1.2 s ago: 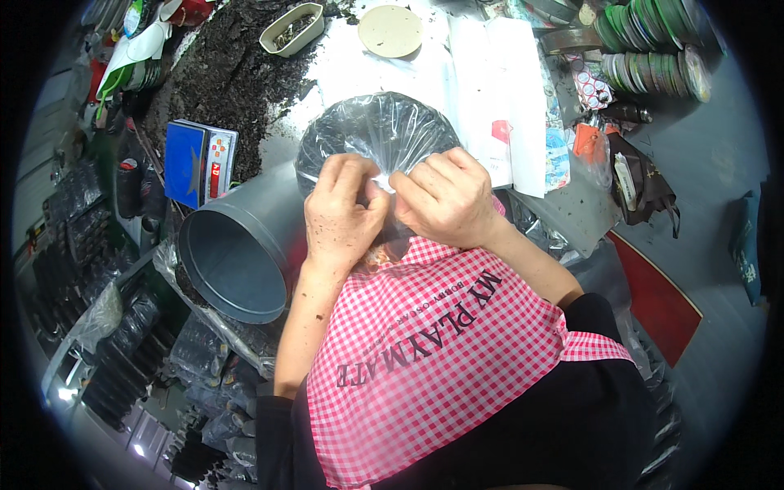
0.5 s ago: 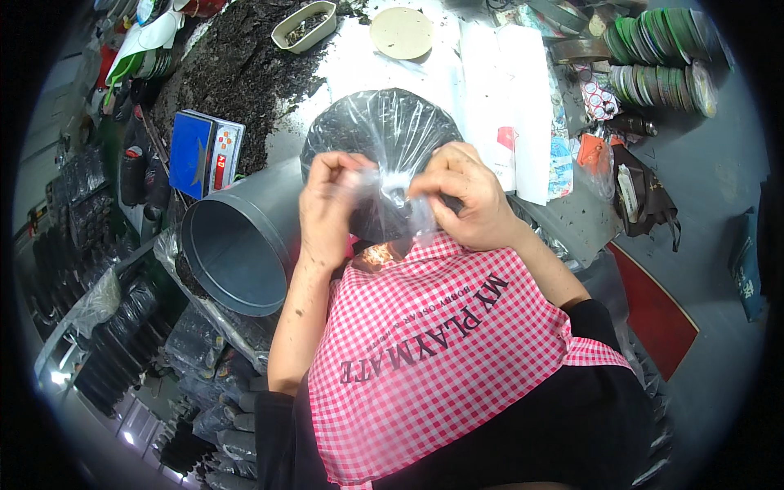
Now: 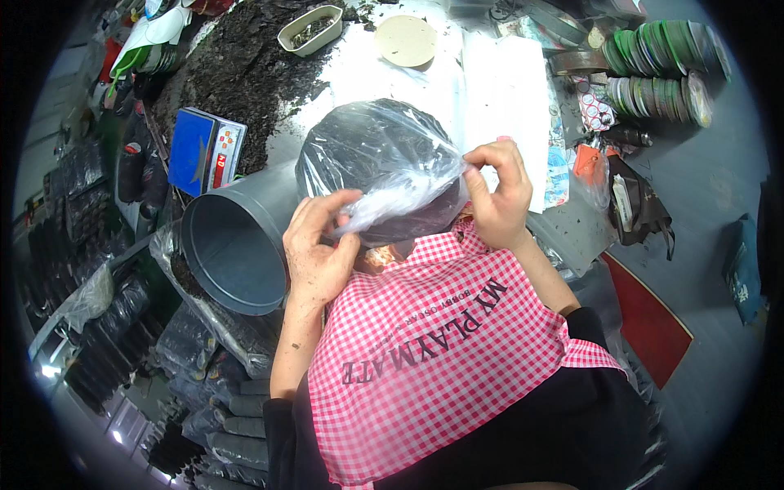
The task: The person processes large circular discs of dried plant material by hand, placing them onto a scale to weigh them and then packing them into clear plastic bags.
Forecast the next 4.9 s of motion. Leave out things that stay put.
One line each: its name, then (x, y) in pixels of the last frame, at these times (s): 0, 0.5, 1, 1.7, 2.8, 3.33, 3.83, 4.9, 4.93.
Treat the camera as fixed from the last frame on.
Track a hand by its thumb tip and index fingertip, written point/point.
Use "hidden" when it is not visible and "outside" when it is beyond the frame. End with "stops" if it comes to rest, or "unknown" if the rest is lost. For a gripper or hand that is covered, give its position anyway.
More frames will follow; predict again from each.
clear plastic bag of dark dried plant discs: (382, 171) (390, 181) (388, 168) (400, 172) (397, 174) (384, 182) (403, 174) stops
left hand: (350, 234)/(349, 197) (378, 332)/(390, 304) (419, 199)/(426, 177) (433, 178)/(428, 168) (304, 167)/(321, 153) (315, 153)/(316, 146) (393, 201)/(371, 178) (357, 133)/(383, 157) (354, 140)/(389, 170)
right hand: (455, 177)/(461, 165) (526, 147)/(479, 143) (543, 185)/(479, 148) (558, 176)/(508, 135) (450, 170)/(427, 149) (412, 192)/(403, 219) (398, 155)/(373, 186) (459, 205)/(478, 219) (470, 199)/(482, 218)

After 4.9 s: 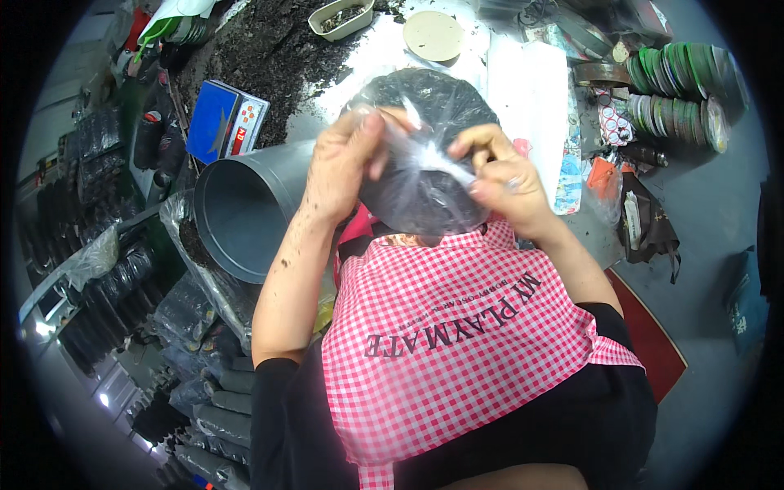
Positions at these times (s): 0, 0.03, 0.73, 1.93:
clear plastic bag of dark dried plant discs: (423, 149) (424, 151) (390, 151) (395, 144)
left hand: (379, 110)/(402, 137) (376, 115)/(406, 149) (370, 146)/(357, 164) (393, 180)/(382, 155)
right hand: (470, 190)/(487, 207) (481, 183)/(491, 206) (433, 214)/(443, 213) (414, 195)/(413, 195)

